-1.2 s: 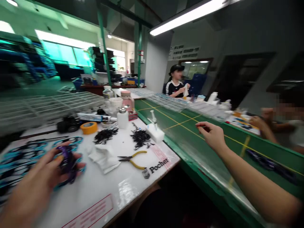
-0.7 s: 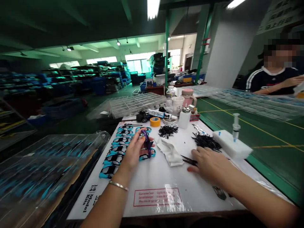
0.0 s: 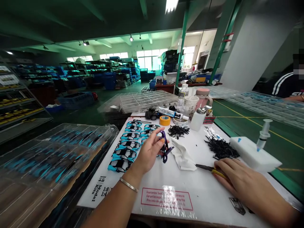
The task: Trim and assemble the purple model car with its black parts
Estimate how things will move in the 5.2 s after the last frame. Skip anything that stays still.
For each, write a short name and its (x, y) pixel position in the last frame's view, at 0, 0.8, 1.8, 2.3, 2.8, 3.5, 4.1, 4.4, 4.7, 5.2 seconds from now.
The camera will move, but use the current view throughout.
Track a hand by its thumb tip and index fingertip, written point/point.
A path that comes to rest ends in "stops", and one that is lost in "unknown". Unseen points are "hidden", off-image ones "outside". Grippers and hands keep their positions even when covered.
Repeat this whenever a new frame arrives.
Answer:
purple model car body: (164, 146) (164, 146) (164, 147) (165, 147) (165, 148) (167, 149) (168, 151) (170, 152) stops
yellow-handled pliers: (213, 170) (209, 156) (204, 154) (200, 158) (199, 154) (194, 152) (185, 158) (184, 159) (184, 160) (187, 160)
white cloth: (183, 156) (183, 156) (183, 156) (183, 156) (183, 156) (174, 163) (167, 171) stops
left hand: (164, 138)/(164, 129) (166, 140)/(165, 130) (166, 141)/(166, 132) (166, 142)/(166, 132) (167, 143)/(167, 133) (167, 141)/(168, 131) (171, 147)/(175, 137) (173, 149)/(176, 138) stops
right hand: (215, 173)/(216, 168) (217, 163)/(210, 160) (209, 157)/(205, 154) (206, 157)/(207, 163) (200, 159)/(204, 158) (192, 156)/(208, 164) (185, 162)/(193, 168) (186, 163)/(183, 163) (187, 164)/(184, 166) (189, 163)/(188, 165)

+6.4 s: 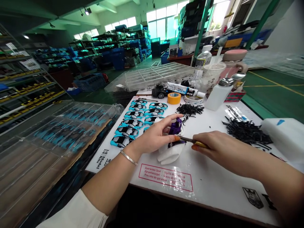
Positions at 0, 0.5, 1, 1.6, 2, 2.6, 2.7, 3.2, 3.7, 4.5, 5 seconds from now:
purple model car body: (175, 130) (175, 129) (175, 129) (171, 123) (174, 125) (175, 127) (175, 127) (171, 125) (175, 126) (175, 125) (177, 123)
yellow-handled pliers: (193, 141) (192, 143) (193, 143) (197, 133) (196, 136) (194, 137) (194, 136) (206, 126) (247, 105) (200, 123) (210, 122)
white cloth: (170, 153) (169, 156) (170, 156) (173, 148) (171, 150) (172, 151) (172, 151) (176, 141) (197, 105) hidden hidden
left hand: (181, 139)/(185, 116) (179, 139)/(186, 118) (179, 139)/(186, 118) (181, 134)/(177, 108) (181, 138)/(181, 111) (181, 139)/(183, 113) (182, 140)/(181, 112) (178, 133)/(172, 108) (180, 134)/(173, 107) (184, 131)/(167, 114) (177, 121)/(166, 117)
right hand: (193, 144)/(196, 150) (195, 147)/(198, 155) (200, 146)/(198, 152) (200, 137)/(198, 139) (200, 139)/(199, 141) (199, 139)/(198, 142) (198, 138)/(198, 142) (202, 130)/(207, 138) (236, 112)/(238, 117) (181, 138)/(190, 137) (186, 132)/(193, 132)

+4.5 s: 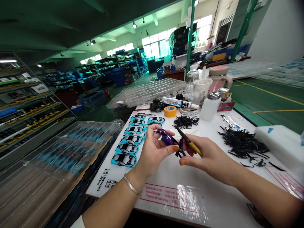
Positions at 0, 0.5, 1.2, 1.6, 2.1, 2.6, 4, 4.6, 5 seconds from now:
purple model car body: (170, 141) (172, 140) (174, 144) (166, 130) (165, 130) (170, 133) (163, 128) (159, 127) (160, 127)
yellow-handled pliers: (188, 141) (195, 141) (193, 141) (201, 143) stops
small curved black trim piece: (184, 156) (184, 156) (184, 156) (184, 156) (182, 159) (182, 150) (161, 157) (163, 156) (174, 139)
left hand: (178, 147)/(162, 131) (171, 138)/(161, 134) (175, 141)/(176, 140) (161, 132)/(160, 128) (163, 133)/(163, 131) (168, 135)/(167, 131) (160, 130)/(158, 122) (157, 128)/(154, 121) (156, 128)/(154, 122)
right hand: (177, 154)/(186, 152) (182, 147)/(188, 147) (187, 146)/(188, 143) (201, 149)/(202, 140) (187, 154)/(184, 158) (189, 144)/(188, 149) (172, 156)/(164, 155) (172, 152)/(169, 156) (181, 136)/(176, 138)

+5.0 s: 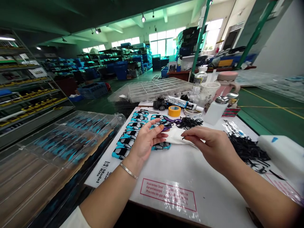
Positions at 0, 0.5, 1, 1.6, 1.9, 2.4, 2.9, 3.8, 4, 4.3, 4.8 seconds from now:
purple model car body: (166, 125) (170, 126) (174, 131) (178, 133) (176, 132) (175, 133) (176, 131) (173, 128) (178, 125) (174, 130) (175, 132)
left hand: (163, 126)/(160, 120) (166, 127)/(163, 121) (169, 128)/(168, 125) (174, 131)/(170, 126) (174, 131)/(169, 126) (174, 132)/(167, 125) (172, 131)/(166, 124) (170, 129)/(163, 121) (170, 129)/(162, 119) (176, 133)/(168, 120) (178, 138)/(172, 124)
right hand: (188, 136)/(182, 137) (192, 133)/(188, 134) (190, 131)/(188, 133) (186, 131)/(184, 133) (183, 132)/(182, 135) (186, 133)/(179, 135) (186, 133)/(177, 133) (189, 133)/(177, 130) (186, 131)/(189, 119) (181, 132)/(181, 118) (181, 134)/(179, 125)

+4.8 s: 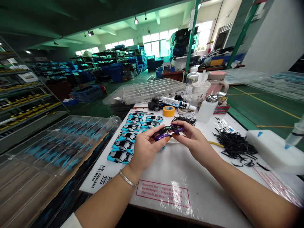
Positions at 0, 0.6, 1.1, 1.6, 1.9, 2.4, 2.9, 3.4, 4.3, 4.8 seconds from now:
left hand: (171, 137)/(166, 125) (171, 138)/(166, 125) (172, 138)/(167, 125) (168, 134)/(165, 125) (167, 132)/(165, 125) (168, 133)/(165, 125) (172, 138)/(166, 125) (172, 140)/(167, 126) (166, 135)/(164, 125) (170, 138)/(166, 125)

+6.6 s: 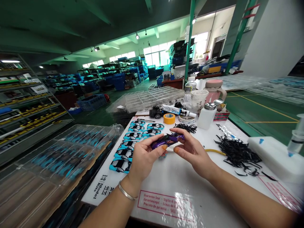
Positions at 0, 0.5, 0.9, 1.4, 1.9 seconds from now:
left hand: (167, 145)/(164, 134) (164, 141)/(165, 135) (164, 142)/(165, 135) (171, 149)/(167, 136) (171, 152)/(165, 130)

